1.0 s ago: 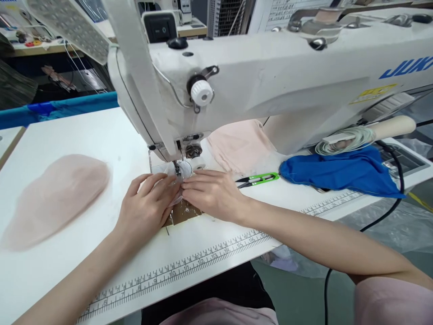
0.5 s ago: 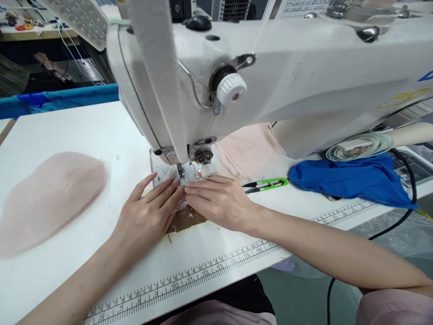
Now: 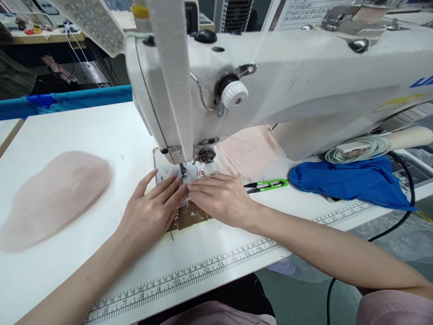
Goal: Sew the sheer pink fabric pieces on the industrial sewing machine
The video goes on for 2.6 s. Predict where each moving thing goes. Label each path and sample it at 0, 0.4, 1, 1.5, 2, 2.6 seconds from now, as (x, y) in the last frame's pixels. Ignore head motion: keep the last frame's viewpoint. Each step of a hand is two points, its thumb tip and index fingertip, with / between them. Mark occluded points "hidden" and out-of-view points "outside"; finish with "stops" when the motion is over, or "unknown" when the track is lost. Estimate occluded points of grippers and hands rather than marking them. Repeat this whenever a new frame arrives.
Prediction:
sheer pale pink fabric piece: (179, 179) (179, 177) (180, 176) (179, 175) (177, 171) (173, 167)
left hand: (178, 200)/(189, 186) (178, 198)/(189, 185) (177, 201)/(190, 189) (179, 204)/(188, 194) (180, 200)/(186, 185) (176, 191)/(177, 173)
right hand: (198, 190)/(192, 197) (198, 186)/(194, 194) (196, 185)/(189, 187) (203, 187)/(190, 191) (200, 180)/(189, 182) (204, 180)/(189, 178)

